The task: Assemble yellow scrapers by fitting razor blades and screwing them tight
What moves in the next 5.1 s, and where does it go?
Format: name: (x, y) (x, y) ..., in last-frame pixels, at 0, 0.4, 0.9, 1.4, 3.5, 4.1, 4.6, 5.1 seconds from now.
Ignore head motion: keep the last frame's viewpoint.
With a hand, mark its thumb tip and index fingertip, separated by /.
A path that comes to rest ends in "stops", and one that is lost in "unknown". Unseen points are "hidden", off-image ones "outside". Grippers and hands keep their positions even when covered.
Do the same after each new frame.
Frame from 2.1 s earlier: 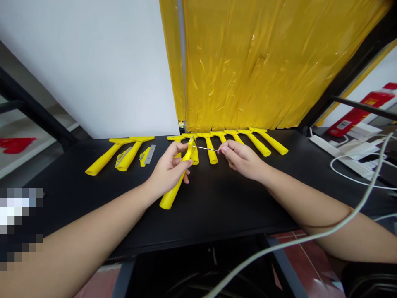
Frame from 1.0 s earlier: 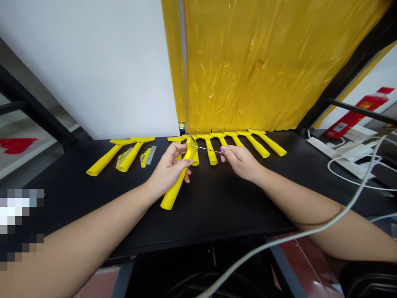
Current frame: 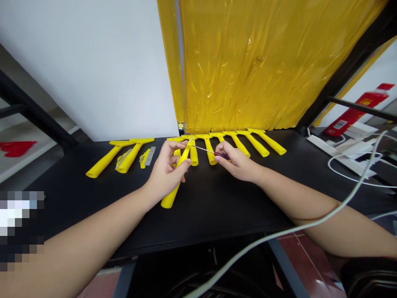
yellow scraper with fitted blade: (179, 172) (179, 171) (179, 168) (179, 167) (160, 156) (160, 158) (162, 154) (161, 154)
small screwdriver: (215, 153) (215, 154) (217, 151) (218, 152) (209, 164) (192, 174) (180, 176) (181, 176)
left hand: (192, 163)/(184, 151) (192, 166)/(188, 152) (191, 166)/(188, 151) (192, 166)/(191, 151) (165, 152)/(160, 140) (164, 154)/(166, 147) (166, 150)/(169, 142) (165, 149)/(168, 145)
right hand: (214, 159)/(218, 157) (214, 161)/(219, 159) (217, 150)/(222, 160) (218, 154)/(225, 161) (210, 169)/(210, 170) (191, 168)/(182, 168) (182, 170)/(172, 165) (183, 172)/(173, 164)

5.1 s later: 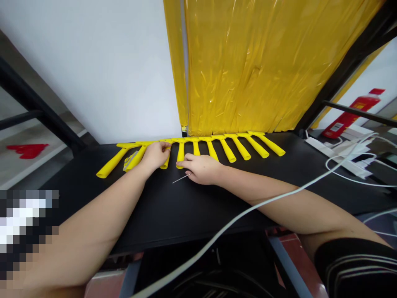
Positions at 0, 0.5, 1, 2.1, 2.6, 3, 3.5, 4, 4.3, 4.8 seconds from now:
small screwdriver: (185, 176) (197, 166) (271, 119) (218, 161) (235, 141) (250, 128) (252, 130) (248, 135) (240, 142) (235, 143)
yellow scraper handle: (137, 156) (137, 156) (137, 157) (204, 158) (227, 154) (240, 141) (243, 143) (241, 145) (236, 151) (232, 156)
steel razor blade: (156, 158) (156, 158) (156, 158) (156, 158) (156, 158) (156, 158) (155, 153) (153, 176) (193, 184) (222, 189)
yellow blade clamp plate: (150, 159) (150, 159) (150, 159) (150, 159) (150, 159) (150, 159) (149, 169) (148, 180) (188, 186) (219, 186)
left hand: (169, 151)/(172, 147) (169, 152)/(171, 149) (143, 149)/(143, 146) (204, 164)/(199, 157) (138, 165)/(135, 156) unknown
right hand: (187, 172)/(177, 165) (199, 162)/(192, 154) (263, 125)/(263, 125) (208, 160)/(209, 159) (219, 145)/(224, 149) (233, 132)/(238, 137) (236, 136)/(241, 138) (233, 141)/(238, 141) (228, 148)/(234, 147) (221, 149)/(229, 152)

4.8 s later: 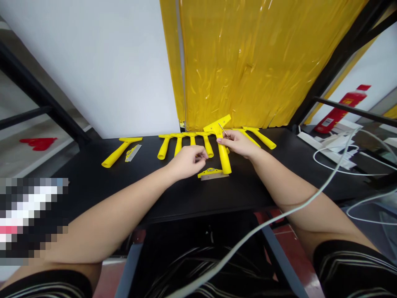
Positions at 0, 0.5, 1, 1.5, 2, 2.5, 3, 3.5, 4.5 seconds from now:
small screwdriver: (223, 133) (209, 152) (216, 160) (226, 159) stops
yellow scraper handle: (221, 146) (186, 147) (190, 146) (188, 147) (184, 148) (186, 149) (187, 149) (188, 153) (189, 155)
steel razor blade: (215, 176) (215, 176) (215, 176) (215, 176) (213, 174) (218, 151) (218, 138) (212, 144) (214, 141)
left hand: (206, 162)/(207, 162) (194, 152)/(192, 143) (189, 155)/(190, 148) (188, 155)/(189, 149) (185, 153)/(187, 146) (183, 156)/(187, 149) (190, 151)/(194, 145) (192, 156)/(197, 149) (191, 160)/(198, 155)
right hand: (213, 141)/(222, 143) (209, 153)/(211, 149) (222, 165)/(220, 166) (222, 179)/(219, 172) (226, 178)/(225, 174) (219, 148)/(222, 147) (222, 132)/(222, 135) (212, 149)/(213, 141) (217, 138)/(219, 135)

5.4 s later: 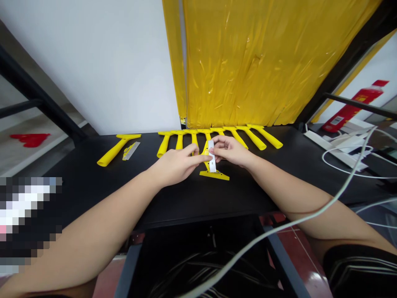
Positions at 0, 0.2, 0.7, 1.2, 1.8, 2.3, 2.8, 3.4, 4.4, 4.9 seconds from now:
steel razor blade: (212, 156) (212, 157) (206, 150) (205, 151) (204, 151) (206, 155) (211, 159) (212, 154) (209, 153) (212, 158)
yellow blade clamp plate: (215, 175) (215, 175) (215, 175) (213, 177) (215, 169) (210, 149) (206, 155) (207, 154) (206, 153) (209, 157)
left hand: (197, 163)/(209, 159) (199, 164)/(211, 160) (193, 159)/(203, 155) (192, 159)/(203, 154) (192, 160)/(202, 154) (193, 162)/(197, 154) (194, 163)/(203, 154) (196, 161)/(204, 157) (194, 159)/(202, 155) (195, 164)/(205, 161)
right hand: (207, 153)/(210, 146) (207, 154)/(210, 148) (219, 177)/(218, 169) (229, 181)/(221, 175) (229, 173)/(226, 173) (209, 157)/(214, 149) (205, 159)/(207, 155) (206, 156)/(212, 148) (224, 173)/(220, 173) (214, 157)/(215, 156)

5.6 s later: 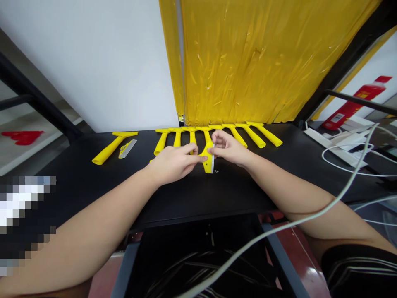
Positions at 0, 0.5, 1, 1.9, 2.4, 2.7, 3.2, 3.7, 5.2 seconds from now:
yellow scraper handle: (193, 161) (194, 159) (186, 153) (187, 153) (190, 154) (190, 155) (190, 153) (190, 151) (176, 155)
steel razor blade: (213, 160) (214, 158) (204, 149) (204, 150) (207, 147) (208, 148) (209, 146) (209, 143) (193, 124)
yellow blade clamp plate: (208, 158) (209, 157) (200, 149) (200, 150) (203, 150) (203, 150) (204, 148) (204, 144) (190, 128)
left hand: (196, 161)/(206, 161) (196, 161)/(205, 158) (189, 156)/(196, 152) (189, 157)/(196, 153) (192, 158)/(201, 155) (192, 157)/(201, 154) (193, 156)/(201, 151) (194, 154)/(201, 149) (189, 142)/(184, 135)
right hand: (207, 153)/(215, 143) (206, 150)/(214, 140) (217, 173)/(219, 172) (216, 172)/(215, 172) (206, 162)/(208, 162) (206, 160)/(208, 157) (204, 158)/(211, 146) (203, 155)/(205, 148) (214, 169)/(212, 171)

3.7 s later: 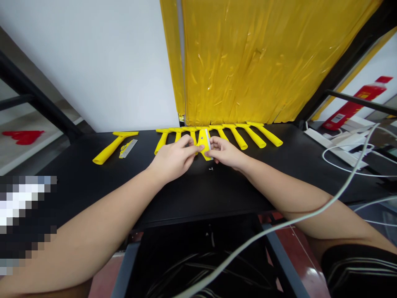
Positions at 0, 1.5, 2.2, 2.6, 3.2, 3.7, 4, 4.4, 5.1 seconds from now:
small screwdriver: hidden hidden (219, 156) (219, 156) (219, 156) (219, 156) (232, 157) (221, 145) (220, 147)
yellow scraper handle: (190, 151) (177, 155) (182, 162) (182, 162) (182, 163) (177, 159) stops
steel razor blade: (209, 143) (194, 124) (204, 133) (204, 133) (207, 135) (197, 132) (196, 131) (193, 127) (193, 127)
yellow blade clamp plate: (205, 144) (191, 128) hidden hidden hidden hidden hidden hidden hidden
small metal screw: (211, 169) (210, 168) (208, 145) (208, 145) hidden hidden hidden hidden hidden
left hand: (194, 154)/(201, 149) (190, 142)/(184, 135) (198, 150)/(190, 140) (197, 151)/(190, 141) (197, 154)/(190, 143) (192, 147)/(184, 137) (191, 146)/(184, 137) stops
right hand: (203, 155)/(205, 148) (214, 169)/(213, 171) (206, 148)/(210, 148) (205, 149)/(212, 148) (207, 151)/(223, 144) (233, 160)/(234, 155) (238, 160)/(238, 160) (223, 152)/(225, 151) (221, 153)/(224, 152)

